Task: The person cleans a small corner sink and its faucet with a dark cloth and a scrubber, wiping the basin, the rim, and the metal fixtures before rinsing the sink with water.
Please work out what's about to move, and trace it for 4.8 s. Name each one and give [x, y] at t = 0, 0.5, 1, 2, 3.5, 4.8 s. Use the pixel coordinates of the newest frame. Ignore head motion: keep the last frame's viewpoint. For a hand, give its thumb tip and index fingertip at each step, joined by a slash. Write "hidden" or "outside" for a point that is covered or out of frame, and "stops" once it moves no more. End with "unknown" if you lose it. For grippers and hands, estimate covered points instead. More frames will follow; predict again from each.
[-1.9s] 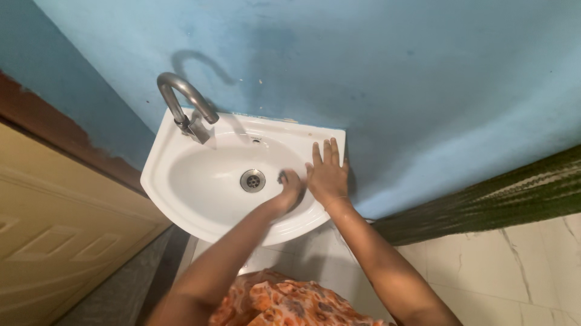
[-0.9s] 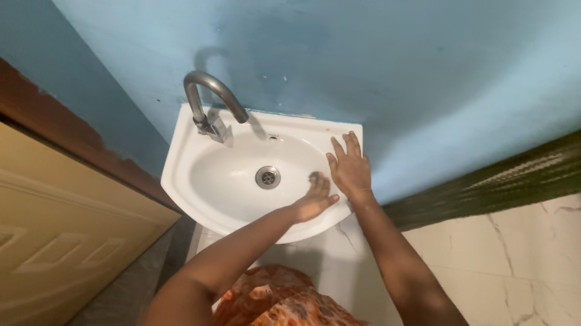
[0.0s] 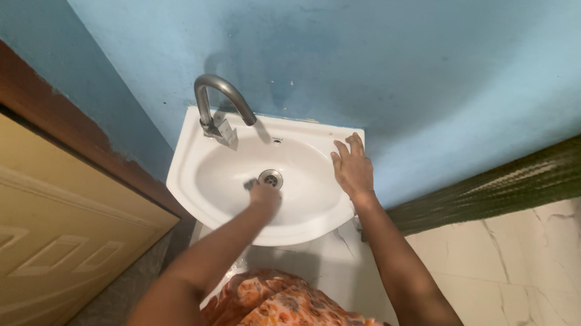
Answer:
dark steel wool scrubber: [252, 185] [295, 135] [329, 137] [331, 163] [235, 211] [178, 169]
left hand: [276, 196]/[272, 190] [297, 146]/[296, 134] [333, 151]/[338, 145] [343, 191]/[341, 167] [231, 197]/[226, 200] [169, 173]/[168, 160]
right hand: [334, 154]/[336, 142] [336, 152]/[335, 144] [341, 149]/[340, 136] [345, 183]/[340, 158] [245, 226]/[239, 207] [179, 180]/[181, 158]

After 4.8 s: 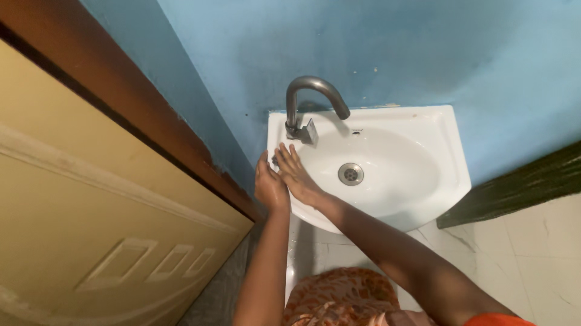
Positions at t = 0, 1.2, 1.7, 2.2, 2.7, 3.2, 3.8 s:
dark steel wool scrubber: [276, 160] [294, 210] [321, 229] [304, 206] [313, 206] [294, 175] [266, 139]
left hand: [269, 165]/[266, 153] [263, 169]/[262, 155] [279, 189]/[265, 172] [272, 189]/[258, 176] [284, 185]/[257, 175] [279, 184]/[260, 173] [277, 185]/[261, 175]
right hand: [279, 171]/[276, 150] [300, 209]/[292, 204] [319, 236]/[314, 223] [311, 211]/[302, 201] [313, 208]/[311, 196] [295, 178]/[299, 163] [272, 150]/[263, 136]

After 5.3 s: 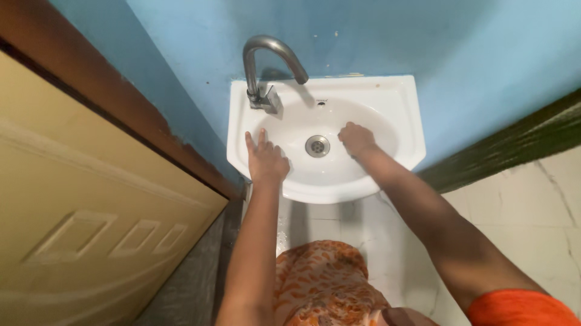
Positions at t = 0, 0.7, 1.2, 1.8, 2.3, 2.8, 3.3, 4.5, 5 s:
dark steel wool scrubber: hidden [347, 168] [280, 168] [392, 129] [397, 122] [414, 103] [392, 91] [313, 172] [380, 131]
left hand: [284, 157]/[273, 152] [274, 164]/[270, 155] [278, 168]/[273, 155] [316, 172]/[300, 160] [387, 129]/[366, 113] [396, 121]/[392, 104] [393, 120]/[389, 106] [297, 158]/[288, 157] [279, 156]/[265, 129]
right hand: [341, 141]/[338, 141] [334, 171]/[328, 168] [297, 179]/[280, 169] [405, 141]/[390, 134] [397, 141]/[395, 127] [403, 125]/[414, 104] [394, 120]/[390, 96] [319, 185]/[318, 168] [373, 155]/[377, 140]

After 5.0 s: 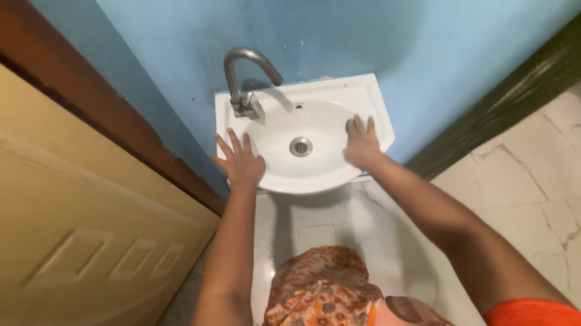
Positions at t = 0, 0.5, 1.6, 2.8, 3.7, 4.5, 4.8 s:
dark steel wool scrubber: [350, 126] [255, 156] hidden [273, 107] [297, 101] [270, 98] [253, 104]
left hand: [259, 157]/[243, 133] [255, 146]/[243, 139] [248, 167]/[243, 147] [251, 154]/[242, 157] [248, 153]/[238, 153] [248, 142]/[245, 149] [245, 141]/[245, 149]
right hand: [347, 149]/[349, 135] [260, 159]/[256, 156] [314, 150]/[307, 143] [285, 127]/[276, 112] [309, 121]/[294, 105] [271, 102]/[273, 97] [262, 110]/[252, 107]

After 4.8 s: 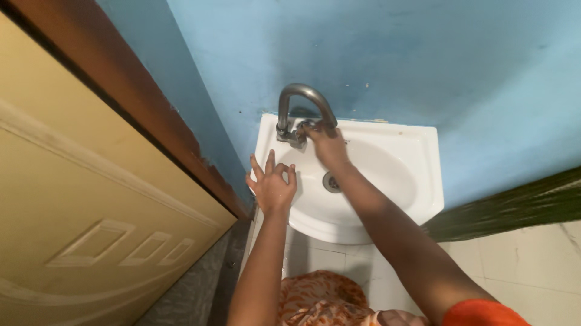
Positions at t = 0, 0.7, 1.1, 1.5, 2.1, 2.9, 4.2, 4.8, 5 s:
dark steel wool scrubber: [307, 128] [320, 144] [297, 189] [320, 207] [398, 185] hidden [370, 198] [379, 198] [375, 192]
left hand: [291, 166]/[288, 173] [289, 161]/[286, 161] [292, 160]/[287, 161] [301, 170]/[287, 167] [396, 189]/[383, 167] [405, 151]/[397, 140] [313, 188]/[300, 190] [315, 186]/[303, 194] [318, 186]/[305, 195]
right hand: [314, 135]/[304, 130] [330, 139]/[328, 136] [286, 187]/[287, 180] [321, 213]/[324, 207] [395, 199]/[396, 192] [391, 177]/[403, 149] [371, 201]/[368, 192] [379, 201]/[376, 196] [374, 199]/[374, 199]

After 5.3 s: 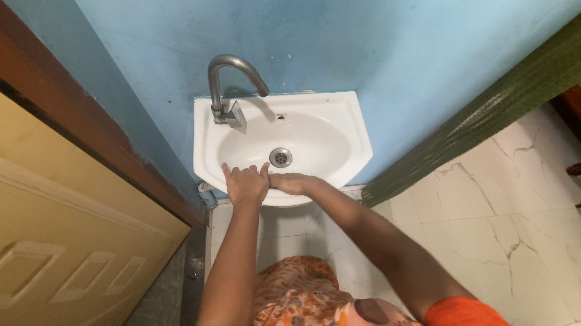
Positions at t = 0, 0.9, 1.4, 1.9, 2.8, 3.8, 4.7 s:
dark steel wool scrubber: hidden hidden [274, 185] [313, 171] [339, 144] [343, 134] [359, 126]
left hand: [266, 164]/[254, 180] [269, 165]/[253, 178] [269, 171]/[254, 181] [273, 180]/[260, 178] [322, 190]/[324, 153] [336, 182]/[331, 149] [363, 160]/[355, 127]
right hand: [267, 181]/[264, 181] [309, 177]/[309, 178] [280, 190]/[274, 187] [313, 173]/[310, 174] [326, 159]/[340, 142] [331, 152]/[341, 135] [354, 146]/[358, 126]

